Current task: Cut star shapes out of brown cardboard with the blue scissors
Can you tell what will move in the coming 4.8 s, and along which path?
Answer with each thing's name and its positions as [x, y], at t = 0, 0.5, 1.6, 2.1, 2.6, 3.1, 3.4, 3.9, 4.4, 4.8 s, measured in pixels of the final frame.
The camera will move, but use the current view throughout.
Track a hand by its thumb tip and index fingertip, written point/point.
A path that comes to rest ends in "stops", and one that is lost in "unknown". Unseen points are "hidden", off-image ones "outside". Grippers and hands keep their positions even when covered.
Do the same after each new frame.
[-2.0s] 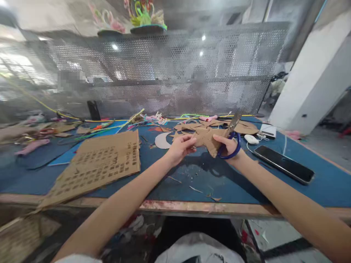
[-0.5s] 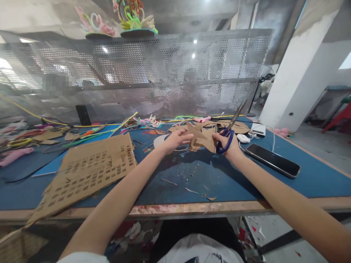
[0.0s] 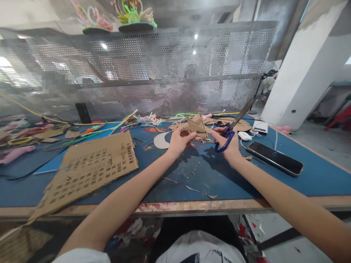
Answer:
blue-handled scissors: [229, 130] [218, 131] [214, 134] [220, 132] [225, 131] [223, 132] [223, 132] [224, 133] [223, 133] [227, 133]
brown cardboard piece: [197, 126] [202, 130] [200, 130] [203, 128] [206, 126] stops
brown cardboard star: [194, 128] [203, 131] [199, 132] [200, 132] stops
left hand: [199, 134]/[192, 133] [200, 136]/[196, 127] [202, 139]/[194, 127] [202, 138]/[195, 125] [200, 133]/[198, 134] [199, 134]/[199, 134] [200, 137]/[201, 137] [201, 139]/[202, 137] [201, 139]/[203, 137] [199, 137]/[200, 135]
right hand: [210, 130]/[218, 131] [205, 138]/[215, 134] [203, 139]/[214, 135] [202, 140]/[215, 135] [207, 134]/[217, 134] [205, 136]/[215, 134] [205, 136]/[217, 135] [205, 136]/[216, 136] [205, 136]/[217, 136] [212, 129]/[213, 130]

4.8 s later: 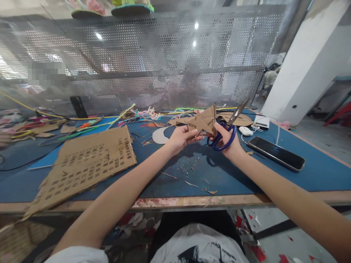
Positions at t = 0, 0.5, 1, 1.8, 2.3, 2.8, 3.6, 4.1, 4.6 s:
blue-handled scissors: [228, 128] [227, 128] [226, 128] [224, 128] [221, 129] [223, 127] [220, 125] [216, 128] [211, 130]
brown cardboard piece: [206, 120] [205, 120] [206, 120] [207, 121] [202, 129] [200, 129] [202, 129] [183, 121] [166, 109]
brown cardboard star: [201, 123] [200, 123] [201, 123] [205, 120] [206, 124] [203, 124] [201, 135] [195, 136] [188, 137]
left hand: [199, 132]/[200, 130] [198, 131]/[199, 130] [198, 131]/[199, 131] [200, 130]/[198, 130] [200, 134]/[202, 134] [191, 125]/[195, 127] [196, 139]/[202, 130] [182, 121]/[184, 119] [165, 107]/[161, 109]
right hand: [212, 123]/[213, 125] [209, 127]/[216, 129] [206, 130]/[217, 130] [209, 128]/[209, 126] [210, 131]/[209, 131] [208, 131]/[209, 130] [204, 133]/[215, 129] unknown

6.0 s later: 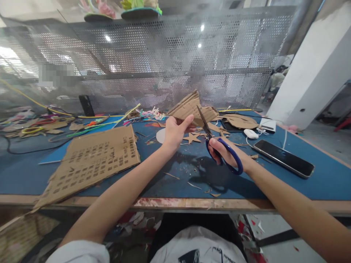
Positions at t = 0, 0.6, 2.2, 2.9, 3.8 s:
blue-handled scissors: [211, 137] [212, 139] hidden [204, 153] [202, 149]
brown cardboard piece: [190, 110] [188, 110] [192, 147] [202, 133] [180, 119]
left hand: [195, 115]/[191, 118] [196, 116]/[193, 119] [193, 123]/[193, 139] [205, 137]/[204, 136] [185, 120]/[181, 122]
right hand: [208, 139]/[214, 156] [203, 137]/[210, 152] [195, 159]/[204, 161] [209, 136]/[208, 136] [211, 150]/[214, 147]

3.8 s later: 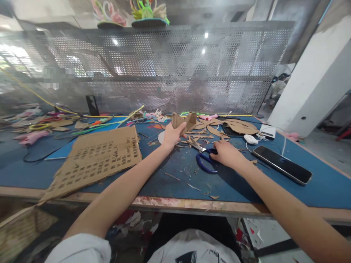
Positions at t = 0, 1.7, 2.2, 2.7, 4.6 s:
blue-handled scissors: [203, 152] [211, 142] [211, 142] hidden [203, 154]
brown cardboard piece: [183, 122] [184, 123] [187, 124] [192, 127] [201, 132]
left hand: [187, 123]/[184, 125] [186, 124]/[182, 121] [188, 125]/[184, 123] [192, 129]/[190, 125] [200, 134]/[199, 125]
right hand: [212, 154]/[215, 151] [208, 146]/[211, 149] [207, 148]/[208, 150] unknown

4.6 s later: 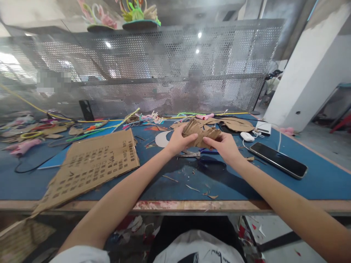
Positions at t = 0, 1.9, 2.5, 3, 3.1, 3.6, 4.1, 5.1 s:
blue-handled scissors: [200, 155] [200, 155] [199, 155] [205, 158] [206, 159] [215, 137] [216, 140] [228, 145]
brown cardboard piece: [197, 132] [191, 130] [180, 123] [166, 114] [164, 117] [167, 123] [178, 125] [182, 131]
brown cardboard star: [189, 142] [189, 142] [189, 142] [189, 142] [189, 142] [189, 142] [189, 142] [200, 123]
small cardboard offcut: [214, 134] [224, 129] [209, 131] [209, 131] [209, 131] [209, 131] [209, 131] hidden
left hand: [197, 135]/[195, 125] [192, 130]/[190, 125] [182, 129]/[179, 128] [164, 118]/[160, 120] [162, 117]/[157, 121] [165, 123]/[164, 120] [173, 122]/[172, 119] [180, 133]/[177, 129]
right hand: [202, 139]/[201, 137] [219, 131]/[221, 138] [205, 154]/[206, 146] [210, 168]/[210, 157] [215, 169]/[211, 158] [212, 140]/[216, 136] [214, 143]/[219, 139] [204, 128]/[205, 129]

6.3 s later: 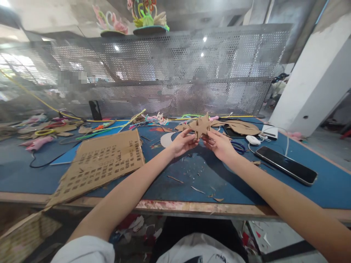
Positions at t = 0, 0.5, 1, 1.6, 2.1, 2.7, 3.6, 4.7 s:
brown cardboard piece: [200, 127] [201, 127] [200, 127] [197, 131] [196, 134] [199, 132] [201, 132] [203, 133]
brown cardboard star: [202, 126] [202, 127] [201, 128] [200, 133] [200, 137] [201, 135] [204, 136] [205, 136]
left hand: [196, 137]/[195, 130] [199, 139]/[197, 132] [202, 137]/[201, 137] [183, 125]/[197, 136] [195, 129]/[197, 140] [187, 126]/[196, 140] [201, 133]/[193, 145] [201, 134]/[199, 143]
right hand: [205, 132]/[208, 132] [206, 132]/[210, 132] [205, 133]/[214, 133] [197, 139]/[203, 135] [207, 135]/[204, 133] [210, 133]/[208, 131] [210, 133]/[207, 133] [205, 132]/[205, 132]

